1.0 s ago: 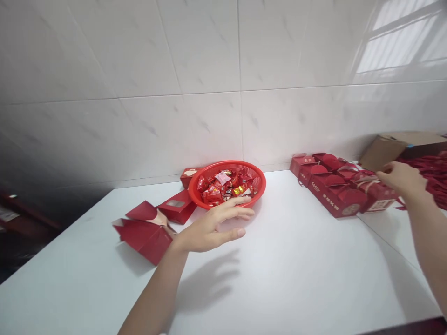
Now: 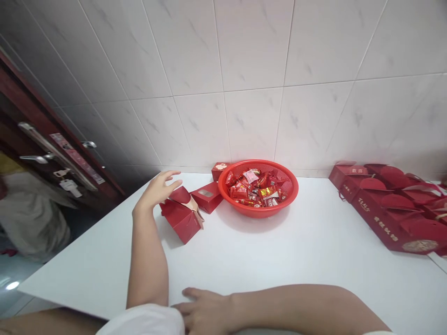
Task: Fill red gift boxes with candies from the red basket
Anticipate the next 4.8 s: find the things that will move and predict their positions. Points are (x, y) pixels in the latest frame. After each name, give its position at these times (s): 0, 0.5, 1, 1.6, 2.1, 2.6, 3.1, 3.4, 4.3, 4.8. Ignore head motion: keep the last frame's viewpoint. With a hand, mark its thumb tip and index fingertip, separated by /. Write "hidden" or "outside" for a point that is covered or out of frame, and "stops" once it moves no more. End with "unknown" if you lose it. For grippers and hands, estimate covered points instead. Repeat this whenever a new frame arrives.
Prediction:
gift box with cartoon wedding couple: (189, 203) (199, 202) (211, 213) (228, 230) (270, 248) (272, 230) (272, 221) (276, 225) (256, 251) (256, 251)
open red tapered gift box: (182, 221) (187, 225) (189, 230) (170, 221) stops
left hand: (183, 180)/(182, 174) (185, 197)/(186, 194) (207, 198)/(209, 194) (219, 207)/(226, 200) (254, 225)/(262, 213) (255, 217)/(266, 219) (252, 221)/(253, 214) (256, 228)/(259, 226) (254, 192)/(253, 193) (257, 209)/(258, 199)
right hand: outside outside (234, 220)/(234, 215) (245, 213)/(243, 222) (260, 215)/(255, 215) (285, 223)/(290, 240) (300, 222)/(286, 220) (305, 224)/(289, 223) (277, 214)/(275, 214) (270, 190)/(264, 184)

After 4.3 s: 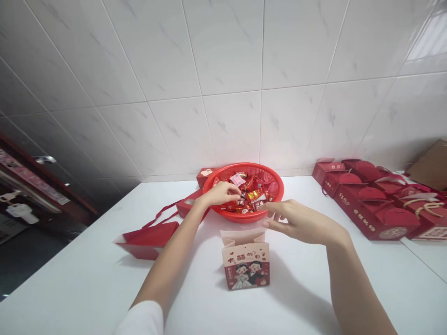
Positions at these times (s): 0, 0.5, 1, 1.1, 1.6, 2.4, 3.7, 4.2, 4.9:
left hand: (240, 198)/(240, 198) (246, 215)/(247, 204) (247, 213)/(246, 210) (252, 206)/(248, 202) (255, 197)/(251, 188) (252, 200)/(252, 180) (241, 186)/(239, 186) (240, 197)/(240, 191) (240, 200)/(241, 192)
right hand: (263, 221)/(261, 221) (256, 195)/(250, 190) (252, 190)/(249, 186) (252, 188)/(250, 185) (250, 189)/(249, 185) (252, 186)/(254, 189) (253, 190)/(254, 183) stops

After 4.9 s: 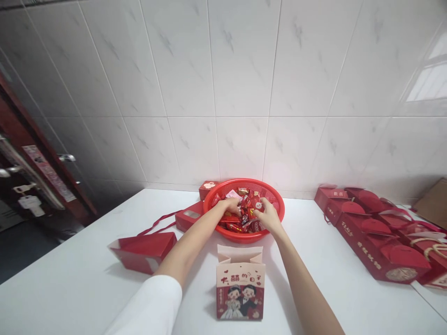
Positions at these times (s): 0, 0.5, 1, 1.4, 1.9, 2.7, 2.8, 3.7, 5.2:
handful of red wrapped candies: (258, 206) (258, 203) (260, 203) (260, 202) (259, 201) (261, 202) (261, 202) (260, 195) (260, 204)
left hand: (240, 217)/(241, 209) (245, 201)/(245, 192) (245, 200)/(249, 187) (245, 201)/(250, 187) (250, 213)/(256, 198) (251, 207)/(252, 202) (253, 200)/(253, 193) (245, 204)/(243, 192) (234, 209)/(241, 217)
right hand: (254, 210)/(253, 203) (255, 208)/(254, 200) (257, 206)/(257, 201) (257, 205)/(257, 201) (257, 203)/(257, 198) (257, 202)/(259, 200) (257, 203)/(259, 200) (250, 196)/(249, 196) (252, 206)/(263, 214)

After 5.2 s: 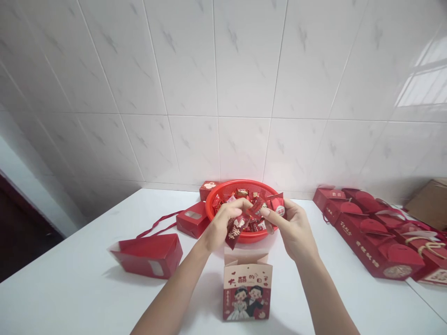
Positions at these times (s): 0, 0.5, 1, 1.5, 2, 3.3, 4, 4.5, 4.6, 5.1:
gift box with cartoon wedding couple: (247, 288) (247, 288) (247, 288) (247, 288) (247, 288) (247, 288) (247, 288) (248, 281) (250, 274) (257, 263)
handful of red wrapped candies: (269, 206) (275, 203) (267, 216) (273, 206) (271, 210) (276, 210) (269, 211) (269, 221) (270, 222) (273, 243)
left hand: (243, 211)/(250, 218) (250, 207)/(246, 193) (252, 206)/(251, 199) (255, 211)/(250, 198) (253, 206)/(251, 202) (252, 206)/(250, 203) (254, 207)/(253, 200) (242, 249)/(244, 261) (245, 245)/(251, 249) (254, 271)/(263, 242)
right hand: (262, 208)/(271, 216) (267, 205)/(270, 206) (265, 216)/(252, 215) (264, 203)/(262, 200) (258, 210)/(259, 208) (263, 211)/(265, 211) (255, 215)/(257, 216) (266, 225)/(266, 221) (267, 227)/(265, 223) (273, 247)/(267, 243)

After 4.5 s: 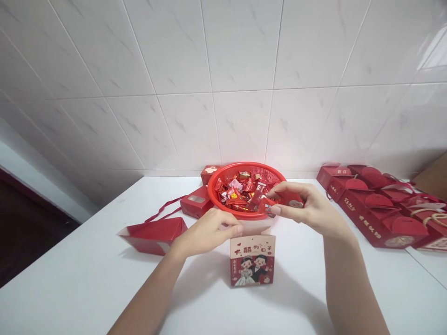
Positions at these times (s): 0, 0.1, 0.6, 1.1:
gift box with cartoon wedding couple: (252, 257) (253, 251) (260, 240) (261, 235)
handful of red wrapped candies: (271, 201) (272, 202) (275, 223) hidden
left hand: (244, 229)/(247, 240) (248, 225)/(253, 229) (257, 249)/(265, 222) (255, 242)/(263, 215)
right hand: (269, 206)/(269, 202) (269, 208)/(267, 203) (276, 226)/(270, 222) (263, 195)/(272, 205)

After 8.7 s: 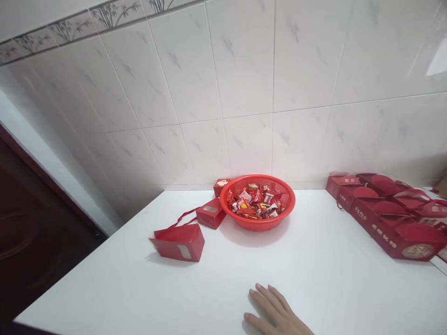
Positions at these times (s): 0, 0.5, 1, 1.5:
red gift box with red rope handle: hidden hidden (166, 278) (267, 253)
right hand: outside/(245, 315) outside/(246, 313) (272, 329)/(262, 280) (282, 264)/(282, 235)

